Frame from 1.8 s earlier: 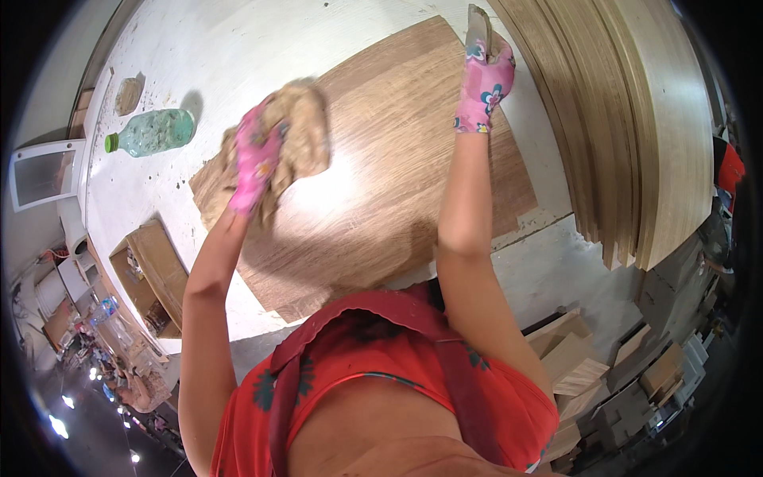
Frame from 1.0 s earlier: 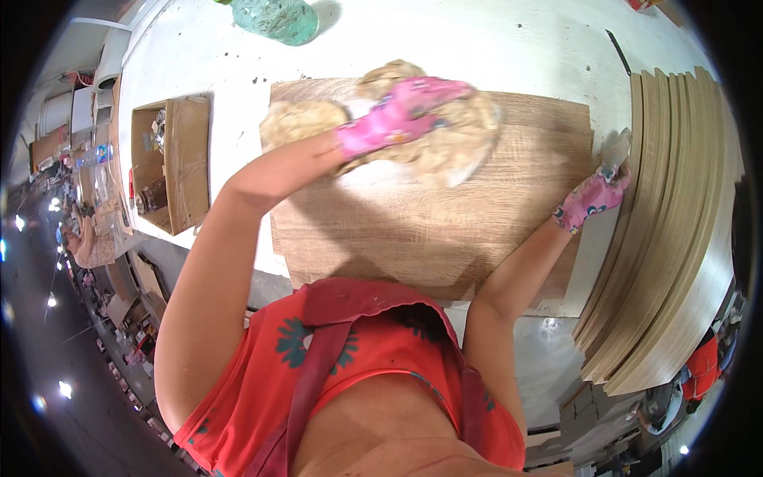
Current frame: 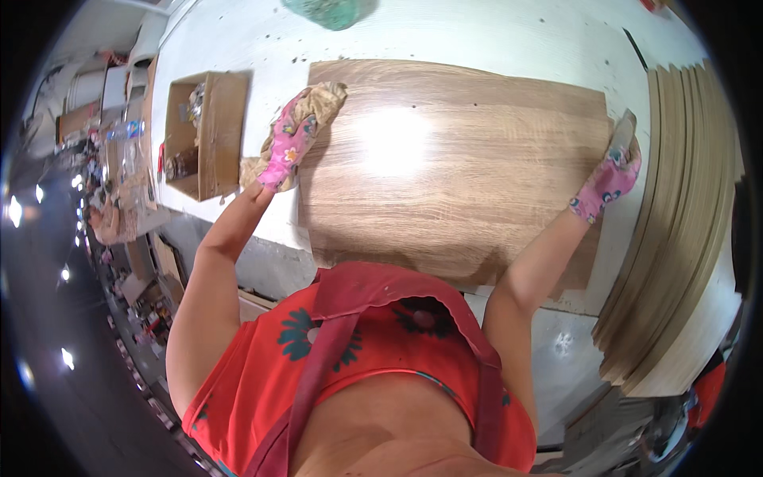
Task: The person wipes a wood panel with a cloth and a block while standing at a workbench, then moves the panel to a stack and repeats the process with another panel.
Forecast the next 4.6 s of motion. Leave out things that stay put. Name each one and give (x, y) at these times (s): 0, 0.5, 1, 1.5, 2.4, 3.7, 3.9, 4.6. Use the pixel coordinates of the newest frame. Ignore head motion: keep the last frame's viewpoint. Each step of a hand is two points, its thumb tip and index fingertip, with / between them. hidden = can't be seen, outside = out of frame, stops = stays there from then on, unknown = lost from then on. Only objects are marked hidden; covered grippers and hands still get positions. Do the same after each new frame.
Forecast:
beige wiping cloth: (312, 110) (468, 80) (485, 75) (488, 74) (533, 141) (562, 49) (531, 54) (599, 147)
small sanding block: (622, 134) (624, 132) (607, 109) (600, 209) (477, 229) (478, 236) (479, 234) (471, 236)
left hand: (308, 117)/(302, 96) (522, 99)/(536, 73) (548, 100)/(566, 74) (541, 90)/(562, 70) (539, 207)/(571, 200) (576, 33)/(572, 26) (589, 89)/(591, 81) (592, 220)/(611, 228)
right hand: (622, 146)/(632, 137) (613, 144)/(632, 140) (598, 115)/(622, 124) (588, 213)/(611, 217) (465, 252)/(496, 221) (463, 257)/(498, 228) stops

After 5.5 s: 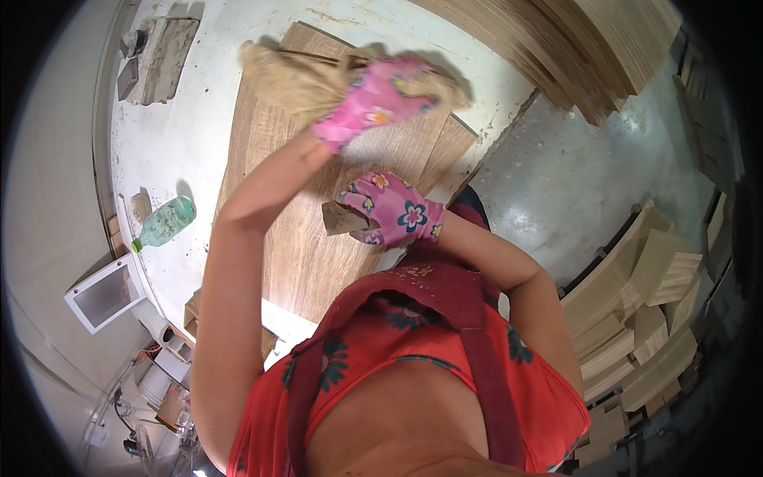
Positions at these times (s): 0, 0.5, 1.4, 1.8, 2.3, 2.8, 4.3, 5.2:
beige wiping cloth: (334, 86) (369, 73) (254, 124) (271, 124) (277, 130) (276, 129) (253, 280) (321, 305)
small sanding block: (343, 218) (344, 216) (476, 182) (509, 148) (464, 197) (445, 196) (366, 300) (473, 94)
wood-grain panel: (328, 179) (328, 179) (341, 182) (347, 174) (339, 177) stops
left hand: (428, 100)/(431, 72) (364, 91)/(368, 66) (254, 130)/(239, 122) (274, 131)/(257, 119) (276, 139)/(259, 125) (278, 137)/(259, 124) (283, 259)/(265, 251) (378, 294)/(373, 279)
right hand: (360, 236)/(345, 198) (360, 232)/(345, 196) (474, 204)/(481, 165) (500, 170)/(522, 139) (464, 218)/(481, 174) (448, 223)/(457, 182) (378, 306)/(367, 290) (461, 103)/(481, 77)

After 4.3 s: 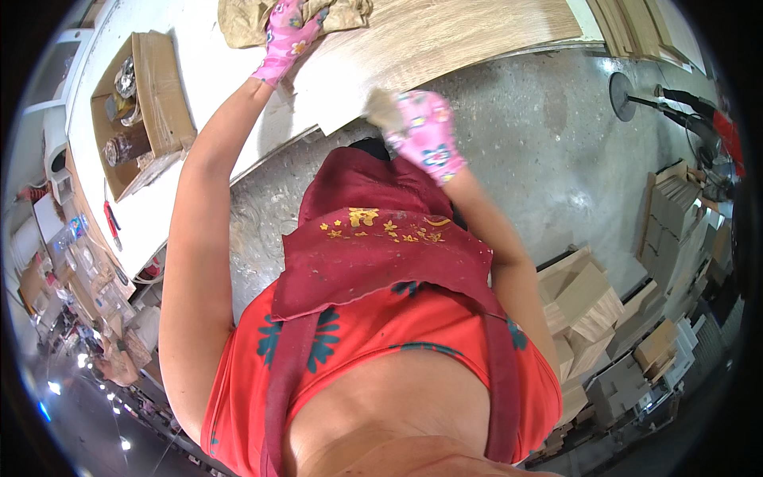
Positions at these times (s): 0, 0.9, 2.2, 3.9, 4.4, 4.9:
beige wiping cloth: (262, 18) (361, 55) outside (243, 89) (238, 55) (150, 43)
small sanding block: (385, 111) (572, 23) outside (562, 1) (572, 50) (650, 13)
wood-grain panel: (417, 36) (417, 36) (417, 36) (416, 14) (410, 39) outside
left hand: (323, 14)/outside (420, 99)/(448, 63) (524, 57)/(548, 48) (273, 58)/(249, 60) (233, 51)/(239, 44) (116, 78)/(123, 54)
right hand: (394, 129)/(401, 95) (562, 21)/(581, 20) (560, 2)/outside (560, 0)/(565, 0) (577, 59)/(573, 52) unknown

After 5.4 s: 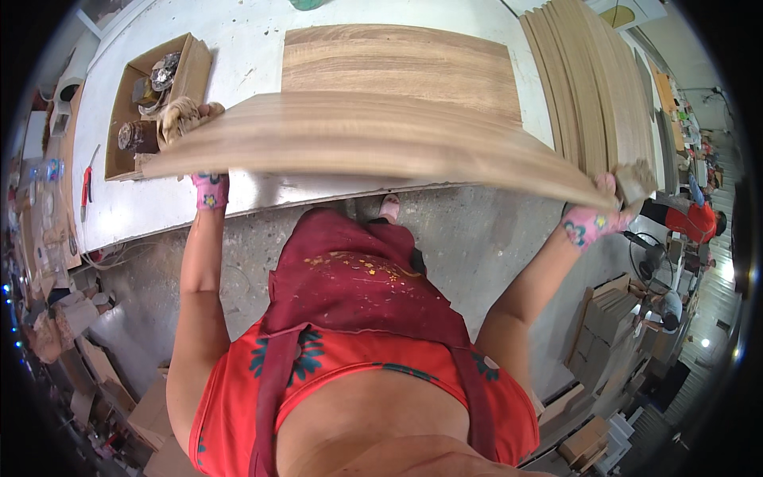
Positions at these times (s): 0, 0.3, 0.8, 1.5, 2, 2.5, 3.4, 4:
beige wiping cloth: (185, 119) (236, 157) (261, 136) (307, 80) (350, 137) (370, 145) stops
small sanding block: (634, 181) (566, 203) (534, 186) (516, 143) (515, 142) (389, 107) (269, 62) (299, 50)
wood-grain panel: (387, 137) (383, 146) (387, 130) (405, 112) (389, 114) stops
left hand: (185, 134)/(197, 113) (222, 146)/(223, 141) (239, 127)/(242, 123) (303, 85)/(290, 60) (354, 136)/(352, 111) (370, 153)/(375, 127) (377, 157)/(381, 125) (375, 163)/(381, 125)
right hand: (637, 203)/(626, 180) (575, 214)/(561, 194) (538, 189)/(527, 174) (517, 137)/(524, 140) (516, 135)/(522, 137) (380, 125)/(393, 95) (268, 72)/(285, 55) (297, 49)/(319, 42)

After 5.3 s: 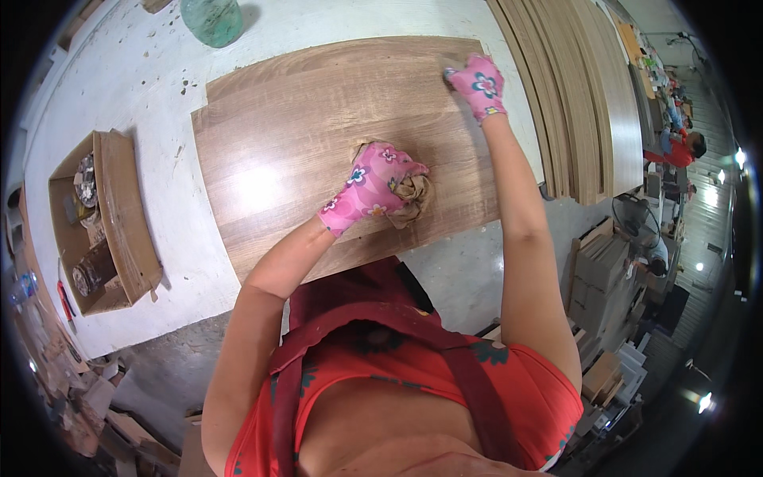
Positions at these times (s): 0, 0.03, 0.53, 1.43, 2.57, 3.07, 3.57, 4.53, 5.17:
beige wiping cloth: (405, 194) (405, 193) (405, 193) (404, 187) (389, 159) (385, 162) (292, 200) (295, 271) (467, 200)
small sanding block: (451, 67) (438, 65) (491, 68) (503, 211) (481, 218) (330, 279) (311, 279) hidden (515, 164)
left hand: (403, 200)/(425, 173) (401, 199)/(424, 172) (399, 199)/(424, 172) (399, 191)/(416, 163) (386, 160)/(395, 132) (381, 162)/(389, 134) (294, 194)/(308, 182) (290, 278)/(316, 251) (445, 207)/(491, 186)
right hand: (445, 69)/(456, 70) (431, 69)/(443, 70) (483, 65)/(496, 70) (502, 222)/(513, 208) (470, 227)/(491, 216) (334, 300)/(344, 269) (315, 296)/(322, 270) (505, 145)/(509, 144) (528, 163)/(526, 147)

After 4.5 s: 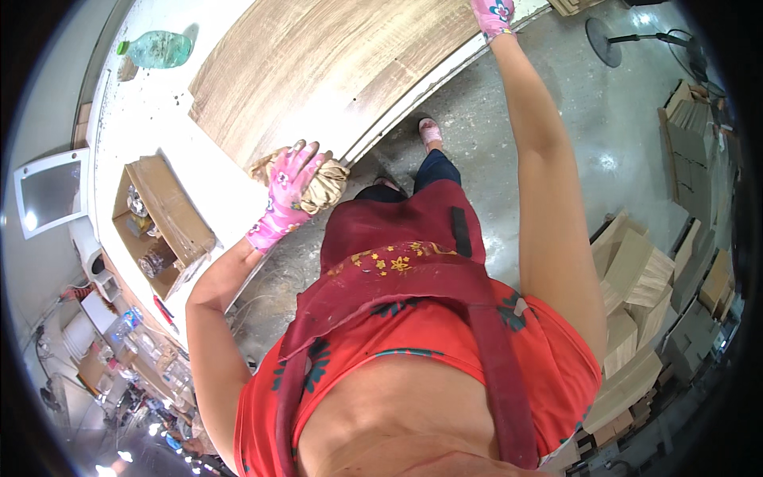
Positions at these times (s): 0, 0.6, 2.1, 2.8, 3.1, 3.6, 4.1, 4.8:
beige wiping cloth: (317, 182) (468, 43) (329, 168) (272, 173) (216, 118) (211, 104) (213, 133) (297, 211)
small sanding block: hidden outside outside outside outside outside (221, 43) (225, 50)
left hand: (321, 194)/(324, 153) (452, 61)/(480, 16) (338, 175)/(333, 144) (281, 180)/(249, 180) (219, 126)/(194, 128) (218, 110)/(194, 117) (227, 139)/(200, 142) (310, 215)/(282, 224)
right hand: outside outside outside outside outside outside (233, 49)/(232, 30) (230, 54)/(228, 37)

